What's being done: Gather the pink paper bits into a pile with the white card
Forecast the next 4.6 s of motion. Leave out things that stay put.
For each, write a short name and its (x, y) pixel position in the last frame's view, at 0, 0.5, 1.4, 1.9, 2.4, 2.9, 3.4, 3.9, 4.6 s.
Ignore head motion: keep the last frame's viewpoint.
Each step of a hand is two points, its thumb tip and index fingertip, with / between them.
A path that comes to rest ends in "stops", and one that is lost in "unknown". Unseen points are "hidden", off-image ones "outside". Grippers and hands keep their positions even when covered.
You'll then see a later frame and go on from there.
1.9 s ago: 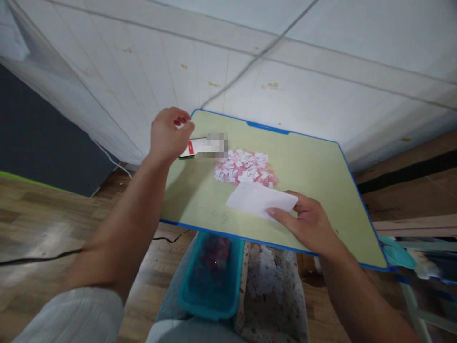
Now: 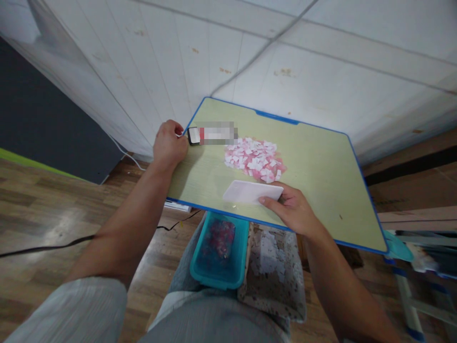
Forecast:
white card: (253, 192) (252, 202) (301, 181) (310, 181) (306, 181) (317, 184) (318, 187) (315, 183) (318, 180)
left hand: (182, 139)/(182, 133) (181, 140)/(182, 133) (192, 139)/(194, 130) (204, 142)/(208, 137) (226, 174)/(230, 169) stops
right hand: (261, 201)/(259, 196) (261, 207)/(260, 203) (309, 189)/(310, 187) (316, 190)/(316, 188) (315, 191)/(313, 187) (323, 194)/(321, 191) (325, 196)/(323, 193) (327, 193)/(323, 190) (325, 190)/(324, 189)

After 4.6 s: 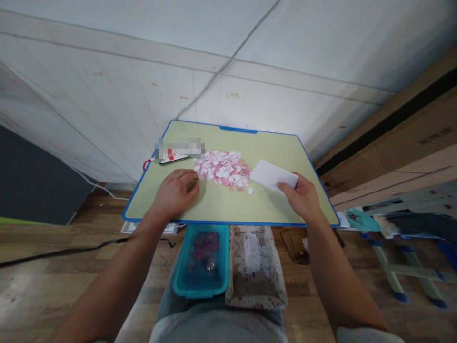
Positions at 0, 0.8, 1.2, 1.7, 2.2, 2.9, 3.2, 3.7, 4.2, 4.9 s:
white card: (273, 177) (278, 179) (280, 177) (280, 179) (282, 177) (283, 177) (286, 173) (280, 180) (274, 181) (272, 197)
right hand: (279, 185)/(280, 184) (282, 187)/(282, 184) (285, 184)/(286, 183) (288, 185)/(289, 184) (288, 185)/(289, 183) (292, 183)/(293, 181) (292, 180)/(292, 179) (288, 187)/(286, 183) (285, 189)/(282, 185) (281, 199)/(279, 197)

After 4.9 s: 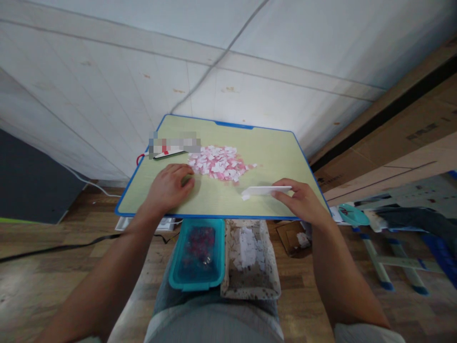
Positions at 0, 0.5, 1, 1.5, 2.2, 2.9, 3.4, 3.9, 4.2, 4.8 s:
white card: (266, 191) (270, 189) (270, 192) (272, 198) (289, 172) (250, 163) (256, 172) (256, 177) (259, 183) (261, 192)
right hand: (275, 192)/(273, 191) (279, 193)/(277, 191) (279, 198)/(277, 196) (282, 203)/(279, 203) (293, 179)/(294, 177) (257, 168)/(257, 166) (262, 176)/(262, 173) (260, 183)/(261, 180) (265, 189)/(266, 189) (269, 197)/(271, 198)

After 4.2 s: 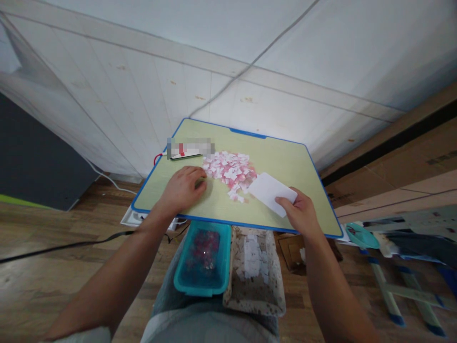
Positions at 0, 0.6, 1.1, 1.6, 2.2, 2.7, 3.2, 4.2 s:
white card: (271, 193) (273, 202) (268, 213) (259, 215) stops
right hand: (277, 200)/(278, 200) (281, 209)/(283, 210) (275, 219)/(278, 222) (266, 222)/(269, 225) (266, 224)/(267, 221) (266, 224)/(266, 216) (267, 224)/(267, 219) (265, 222)/(267, 221)

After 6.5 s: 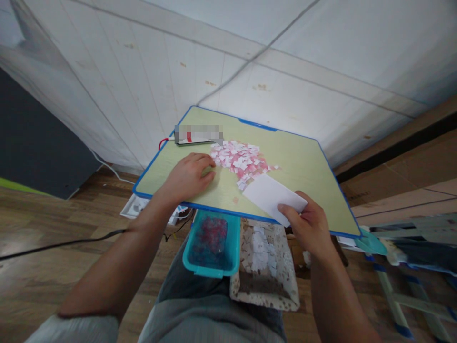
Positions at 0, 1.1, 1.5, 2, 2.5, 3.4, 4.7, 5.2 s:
white card: (274, 198) (259, 209) (282, 190) (281, 190) (285, 191) (294, 200) (286, 193) (278, 182)
right hand: (279, 207)/(283, 211) (268, 215)/(272, 217) (287, 196)/(289, 197) (288, 198)/(291, 201) (292, 197)/(295, 198) (305, 198)/(302, 199) (296, 198)/(296, 195) (284, 189)/(287, 190)

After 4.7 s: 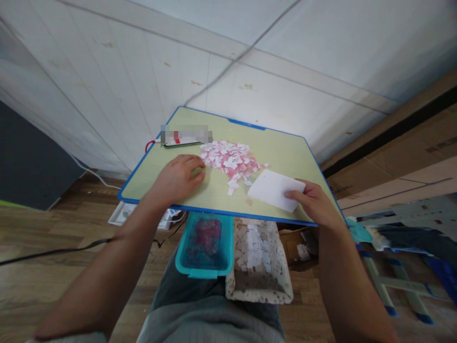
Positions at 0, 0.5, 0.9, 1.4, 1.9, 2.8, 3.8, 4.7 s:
white card: (276, 190) (268, 180) (272, 182) (267, 181) (261, 186) (279, 193) (251, 192) (268, 197)
right hand: (285, 194)/(285, 192) (274, 186)/(276, 187) (278, 186)/(281, 188) (277, 187)/(279, 188) (272, 191)/(278, 196) (286, 199)/(290, 203) (262, 197)/(267, 202) (276, 205)/(277, 206)

